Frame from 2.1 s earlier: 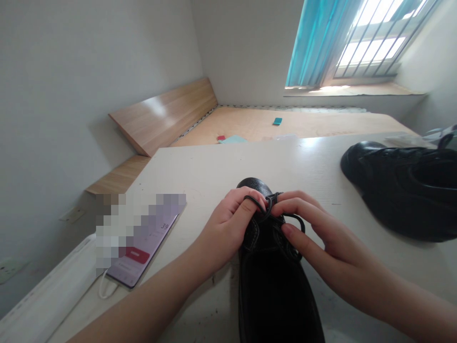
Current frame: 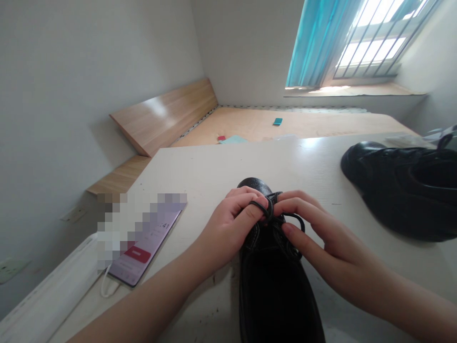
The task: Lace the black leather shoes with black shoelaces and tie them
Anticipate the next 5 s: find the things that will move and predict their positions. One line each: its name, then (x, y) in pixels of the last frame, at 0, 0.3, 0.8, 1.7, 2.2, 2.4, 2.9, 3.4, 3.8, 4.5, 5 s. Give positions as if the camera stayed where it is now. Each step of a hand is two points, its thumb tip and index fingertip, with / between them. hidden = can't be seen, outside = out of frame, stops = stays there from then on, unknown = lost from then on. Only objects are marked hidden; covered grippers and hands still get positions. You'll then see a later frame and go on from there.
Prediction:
black shoelace: (269, 209) (269, 209) (267, 208) (265, 212) (260, 209) (261, 210) (262, 211) (256, 207) (247, 207) (254, 215) (255, 217)
left hand: (266, 202)/(261, 223) (266, 201)/(254, 217) (263, 197)/(245, 219) (264, 201)/(250, 223) (254, 201)/(224, 221) (252, 204)/(222, 224) (257, 194)/(233, 223) (254, 196)/(240, 223) (239, 168)/(220, 202) (259, 203)/(247, 209) (265, 211)/(253, 219)
right hand: (283, 224)/(272, 222) (283, 223)/(272, 222) (283, 222)/(272, 221) (281, 224)/(272, 224) (282, 224)/(269, 224) (282, 224)/(270, 224) (282, 223)/(269, 223) (282, 222)/(268, 223) (281, 222)/(265, 222) (281, 222)/(265, 222) (280, 221)/(262, 219)

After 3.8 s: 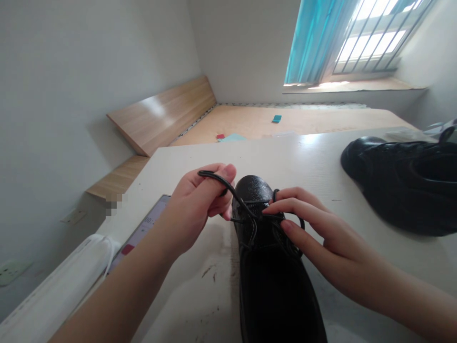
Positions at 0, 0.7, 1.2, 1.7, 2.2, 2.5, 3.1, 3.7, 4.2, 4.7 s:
black shoelace: (246, 205) (253, 213) (254, 215) (254, 215) (253, 216) (253, 216) (254, 217) (255, 216) (258, 220) (257, 220)
left hand: (237, 165)/(219, 200) (258, 201)/(246, 207) (264, 209)/(253, 217) (262, 207)/(251, 217) (262, 205)/(247, 221) (262, 205)/(242, 224) (261, 207)/(243, 228) (264, 208)/(239, 227) (268, 224)/(259, 224) (266, 222)/(258, 224)
right hand: (281, 220)/(265, 219) (281, 219)/(265, 220) (280, 218)/(262, 217) (283, 221)/(266, 219) (283, 219)/(267, 219) (282, 218)/(266, 220) (282, 221)/(267, 220) (282, 220)/(265, 219) (280, 221)/(264, 224) (276, 229)/(264, 226)

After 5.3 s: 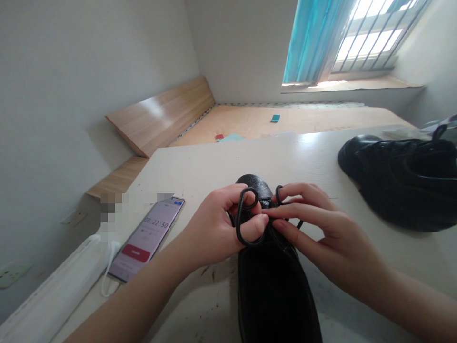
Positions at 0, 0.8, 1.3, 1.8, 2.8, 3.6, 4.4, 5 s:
black shoelace: (253, 217) (256, 220) (252, 225) (250, 217) (244, 226) (242, 227) (227, 217) (229, 218)
left hand: (264, 218)/(256, 223) (265, 212)/(258, 220) (263, 204)/(252, 216) (256, 186)/(245, 223) (266, 195)/(256, 226) (259, 183)/(258, 225) (224, 156)/(254, 218) (215, 158)/(257, 155)
right hand: (277, 220)/(266, 221) (279, 220)/(287, 236) (282, 217)/(268, 210) (280, 218)/(268, 219) stops

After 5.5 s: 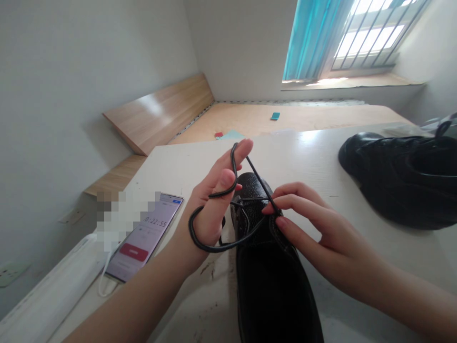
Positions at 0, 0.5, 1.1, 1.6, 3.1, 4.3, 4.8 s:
black shoelace: (228, 205) (242, 188) (249, 185) (249, 200) (247, 207) (234, 204) (256, 140)
left hand: (229, 167)/(252, 143) (242, 166)/(265, 172) (247, 181)/(260, 190) (250, 191)/(245, 210) (241, 194)/(251, 192) (231, 195)/(242, 150) (245, 192)/(260, 176)
right hand: (276, 217)/(266, 217) (279, 215)/(273, 226) (297, 191)/(293, 202) (283, 218)/(271, 221) (281, 214)/(271, 221) (275, 205)/(264, 208) (294, 196)/(285, 200)

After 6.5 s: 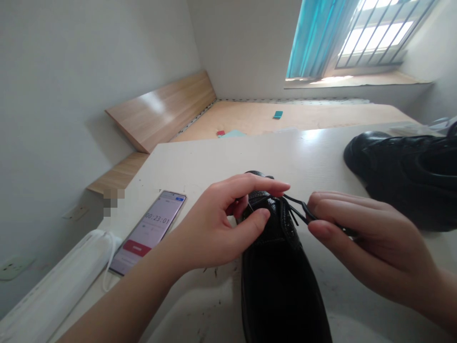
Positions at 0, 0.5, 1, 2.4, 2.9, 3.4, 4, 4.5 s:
black shoelace: (303, 209) (311, 198) (313, 197) (331, 263) (344, 242) (334, 232) (317, 198) (302, 218)
left hand: (265, 213)/(288, 194) (276, 223)/(298, 214) (275, 224)/(297, 222) (294, 273)/(289, 282) (283, 256)/(311, 254) (272, 224)/(300, 230) (266, 217)/(292, 230) (265, 219)/(287, 232)
right hand: (300, 220)/(334, 252) (339, 203)/(336, 237) (344, 233)/(328, 245) (333, 276)/(314, 286) outside/(412, 208) (300, 215)/(309, 236) (304, 190)/(325, 212) (295, 216)/(298, 225)

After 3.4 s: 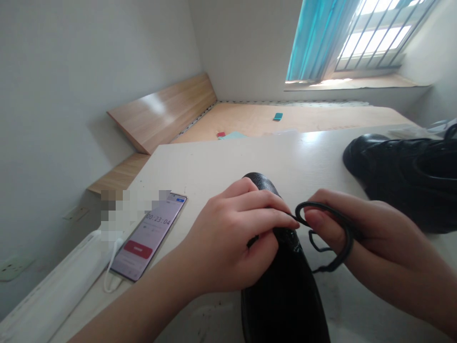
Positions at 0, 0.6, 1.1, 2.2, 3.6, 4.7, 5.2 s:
black shoelace: (330, 233) (315, 199) (301, 220) (297, 221) (297, 222) (298, 223) (325, 240)
left hand: (270, 225)/(298, 231) (264, 218)/(289, 231) (264, 220)/(285, 233) stops
right hand: (297, 217)/(307, 237) (302, 192)/(323, 214) (293, 218)/(297, 227) (297, 225)/(293, 227) (298, 224)/(292, 227) (300, 226)/(293, 229) (312, 226)/(296, 217)

